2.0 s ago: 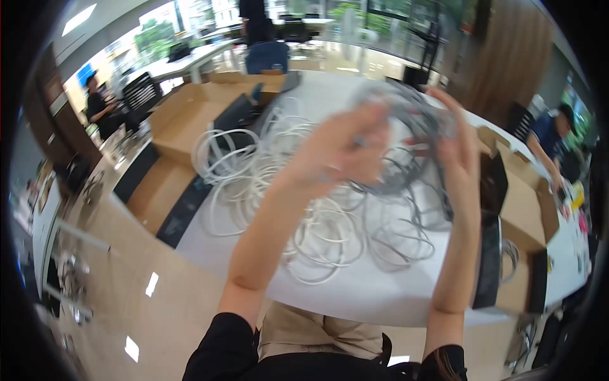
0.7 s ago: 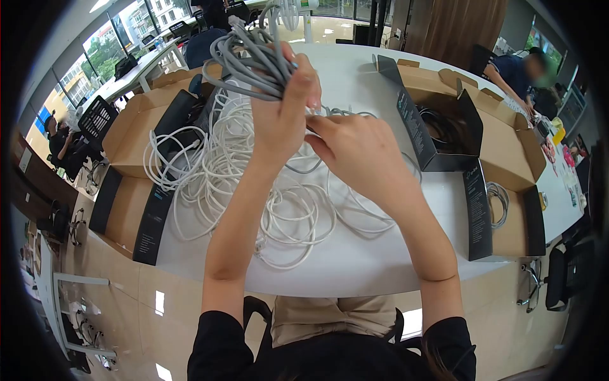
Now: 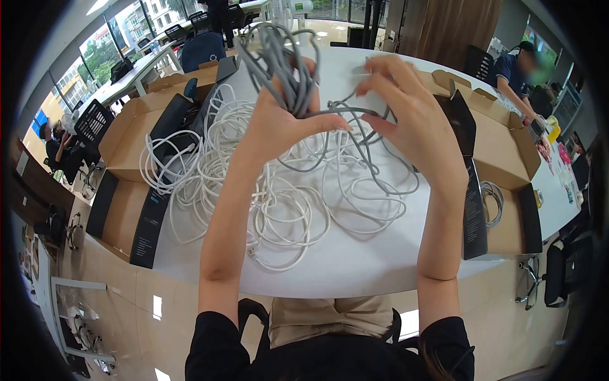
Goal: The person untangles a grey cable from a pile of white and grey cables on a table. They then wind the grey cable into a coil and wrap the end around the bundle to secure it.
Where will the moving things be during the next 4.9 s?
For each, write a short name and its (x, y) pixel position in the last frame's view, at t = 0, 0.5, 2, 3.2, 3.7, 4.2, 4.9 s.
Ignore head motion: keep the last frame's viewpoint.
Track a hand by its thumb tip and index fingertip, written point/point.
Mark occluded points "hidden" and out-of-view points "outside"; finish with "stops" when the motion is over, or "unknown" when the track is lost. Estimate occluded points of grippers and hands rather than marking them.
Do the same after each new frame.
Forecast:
grey cable: (284, 71) (231, 62) (216, 67) (203, 71) (246, 68) (261, 70) (197, 73)
left hand: (344, 124)/(318, 81) (282, 80)/(260, 69) (237, 60)/(241, 74) (222, 56)/(223, 74) (285, 67)/(280, 80) (299, 74)/(292, 82) (208, 54)/(208, 70)
right hand: (372, 113)/(371, 90) (429, 71)/(414, 76) (431, 57)/(430, 55) (396, 109)/(393, 101) (403, 74)/(404, 67) (395, 102)/(381, 88) (364, 128)/(366, 68)

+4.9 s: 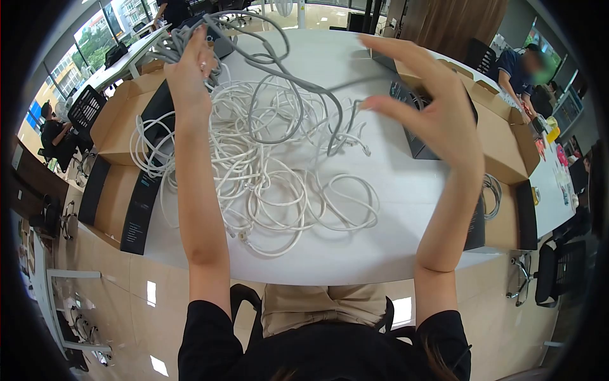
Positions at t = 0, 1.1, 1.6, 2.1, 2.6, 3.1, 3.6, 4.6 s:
grey cable: (190, 48) (179, 49) (146, 84) (143, 72) (178, 39) (273, 45) (202, 48) (148, 51)
left hand: (203, 28)/(202, 44) (201, 28)/(200, 54) (136, 54)/(142, 69) (147, 47)/(150, 64) (185, 36)/(197, 27) (309, 79)/(298, 62) (226, 34)/(233, 42) (172, 29)/(181, 22)
right hand: (369, 105)/(374, 43) (488, 41)/(470, 28) (529, 75)/(523, 66) (402, 73)/(398, 55) (372, 63)/(356, 45) (347, 86)/(343, 67) (448, 49)/(452, 36) (374, 55)/(409, 23)

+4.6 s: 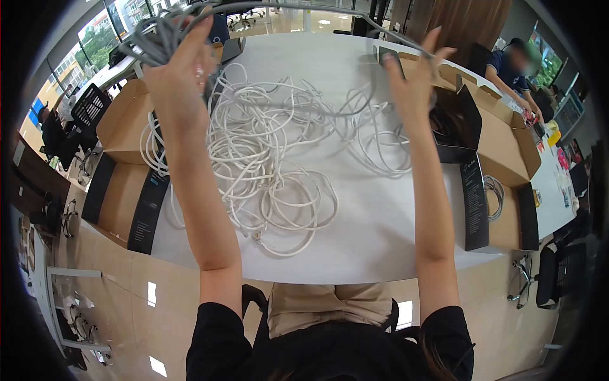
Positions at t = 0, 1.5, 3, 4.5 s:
grey cable: (171, 46) (56, 118) (57, 152) (215, 196)
left hand: (202, 24)/(210, 19) (67, 109)/(68, 111) (104, 157)/(103, 132) (298, 221)/(265, 172)
right hand: (388, 62)/(422, 32) (513, 79)/(504, 82) (256, 320)/(228, 296) (342, 329)/(328, 319)

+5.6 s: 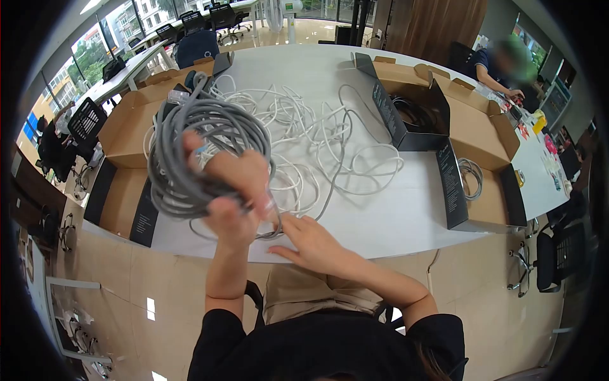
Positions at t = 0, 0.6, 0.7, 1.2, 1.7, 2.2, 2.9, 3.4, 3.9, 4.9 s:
grey cable: (207, 157) (244, 143) (208, 137) (94, 164) (196, 232) (130, 174) (248, 124) (251, 161) (236, 143) (195, 129)
left hand: (211, 211)/(205, 133) (281, 177)/(274, 153) (255, 162)/(245, 140) (127, 164)/(117, 153) (196, 282)/(211, 261) (73, 229)/(70, 206) (288, 167)/(278, 131) (159, 218)/(209, 196) (286, 174)/(275, 154) (168, 156)/(158, 127)
right hand: (273, 249)/(271, 226) (332, 208)/(334, 202) (343, 204)/(346, 200) (420, 146)/(417, 155) (478, 59)/(463, 58) (376, 120)/(377, 120) (376, 164)/(389, 153) (322, 177)/(328, 169) (341, 186)/(328, 177) (298, 147)/(275, 136)

